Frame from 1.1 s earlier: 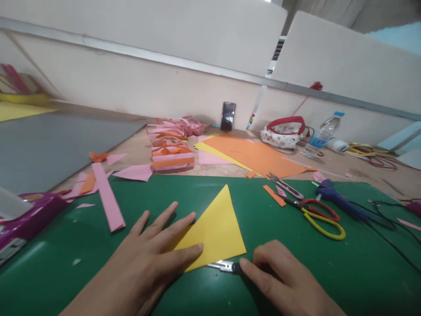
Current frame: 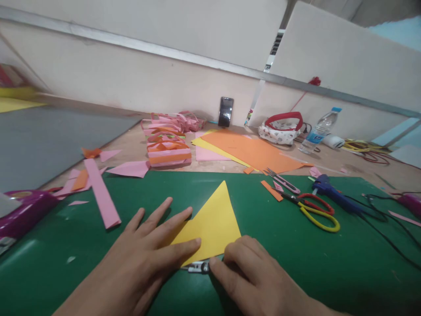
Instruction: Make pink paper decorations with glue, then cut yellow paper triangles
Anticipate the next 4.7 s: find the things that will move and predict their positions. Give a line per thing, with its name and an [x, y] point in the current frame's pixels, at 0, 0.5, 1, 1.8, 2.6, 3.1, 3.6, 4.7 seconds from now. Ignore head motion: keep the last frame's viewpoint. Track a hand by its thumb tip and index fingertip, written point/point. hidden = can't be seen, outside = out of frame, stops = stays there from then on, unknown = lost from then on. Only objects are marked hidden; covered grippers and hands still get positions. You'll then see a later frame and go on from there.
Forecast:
folded yellow paper: [209, 230] [201, 233] [198, 234] [196, 222] [196, 210] [192, 209] [208, 197] [242, 197]
metal utility knife: [199, 267] [198, 268] [189, 273] [217, 257] [280, 208] stops
left hand: [170, 258]/[201, 246] [146, 255]/[180, 253] [147, 262]/[186, 265] [146, 259]/[186, 253] [159, 251]/[161, 253] [153, 237]/[163, 240] [203, 194]/[199, 181] [228, 216]/[215, 219]
right hand: [223, 275]/[216, 272] [218, 271]/[215, 274] [204, 268]/[218, 281] [247, 247]/[248, 258] [212, 248]/[203, 252] [224, 224]/[215, 227] [253, 178]/[240, 178] [259, 153]/[257, 162]

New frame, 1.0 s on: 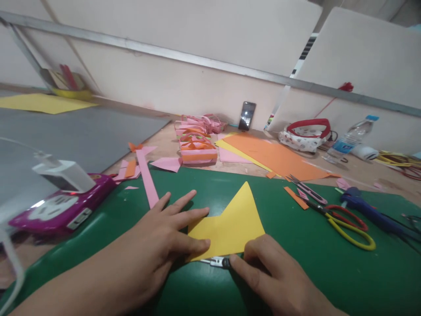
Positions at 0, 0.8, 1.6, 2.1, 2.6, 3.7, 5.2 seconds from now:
folded yellow paper: [230, 228] [227, 217] [226, 206] [224, 205] [233, 196] [273, 199] [249, 173]
metal utility knife: [220, 262] [244, 253] [306, 216] stops
left hand: [188, 245]/[220, 254] [187, 242]/[219, 244] [196, 237]/[196, 240] [193, 224]/[198, 229] [229, 192]/[225, 180] [260, 214]/[245, 216] [239, 168]/[243, 182]
right hand: [236, 259]/[248, 274] [276, 248]/[275, 259] [242, 242]/[232, 245] [254, 222]/[244, 224] [279, 182]/[266, 181] [292, 158]/[287, 167] [276, 175]/[272, 167]

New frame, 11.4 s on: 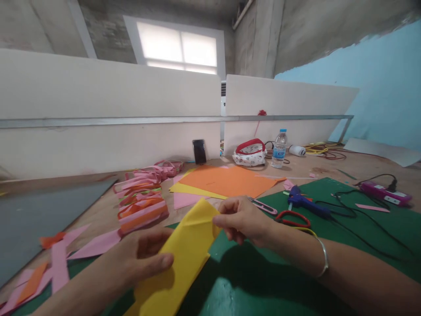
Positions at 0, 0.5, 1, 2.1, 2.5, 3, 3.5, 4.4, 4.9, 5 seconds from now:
folded yellow paper: [179, 259] [179, 284] [183, 287] [196, 273] [205, 268] [213, 262] [195, 236] [199, 244] stops
left hand: [187, 255]/[193, 240] [195, 254]/[193, 259] [199, 252]/[194, 263] [201, 261]/[194, 279] [206, 262]/[200, 279] [185, 234]/[191, 240] [192, 237]/[197, 227] [193, 232]/[195, 218] stops
right hand: [212, 223]/[220, 226] [208, 249]/[220, 247] [208, 255]/[217, 252] [214, 201]/[218, 216] [212, 216]/[219, 226] [220, 206]/[223, 215] [207, 225]/[204, 226] [208, 239]/[205, 240] [206, 236]/[206, 238] [203, 228]/[205, 233]

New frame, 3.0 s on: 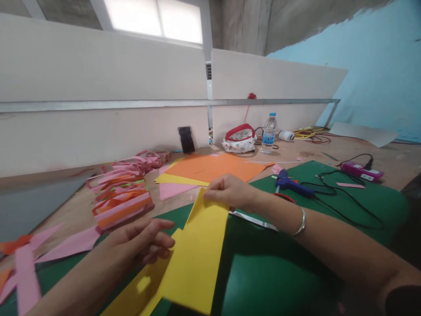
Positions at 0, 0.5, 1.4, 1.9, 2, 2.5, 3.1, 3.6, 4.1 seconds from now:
folded yellow paper: [197, 250] [177, 227] [181, 235] [183, 235] [182, 235] [185, 243] [178, 252] stops
left hand: [166, 226]/[175, 231] [174, 228]/[181, 217] [174, 223]/[178, 209] [174, 221]/[178, 208] [174, 221]/[176, 207] [178, 225]/[183, 213] [178, 227]/[183, 220] [176, 227]/[176, 231] [177, 227]/[180, 223]
right hand: [204, 194]/[208, 203] [188, 216]/[187, 216] [191, 229]/[188, 230] [189, 226]/[189, 228] [186, 218]/[188, 223] [193, 205]/[192, 210] [196, 190]/[197, 211] [191, 204]/[193, 216] [198, 187]/[194, 209]

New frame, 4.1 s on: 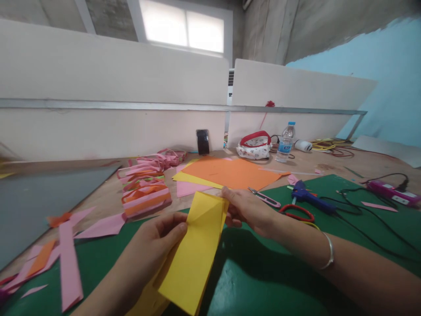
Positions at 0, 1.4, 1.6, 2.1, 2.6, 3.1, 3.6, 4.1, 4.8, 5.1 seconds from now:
folded yellow paper: [197, 248] [197, 237] [204, 228] [205, 240] [204, 230] [202, 258] [204, 254] [199, 261] [191, 268] [204, 257]
metal utility knife: hidden hidden hidden hidden hidden hidden hidden [258, 224] [266, 230] [271, 227]
left hand: [197, 224]/[198, 220] [194, 218]/[196, 223] [196, 221]/[201, 213] [203, 234]/[209, 224] [201, 231]/[203, 234] [198, 242]/[185, 259] unknown
right hand: [219, 188]/[213, 209] [211, 228]/[201, 222] [213, 224]/[203, 221] [218, 227]/[200, 223] [210, 221]/[211, 228] [214, 206]/[223, 221] [218, 214]/[219, 218] [263, 217]/[258, 216] [296, 243]/[285, 247] [302, 244]/[288, 242]

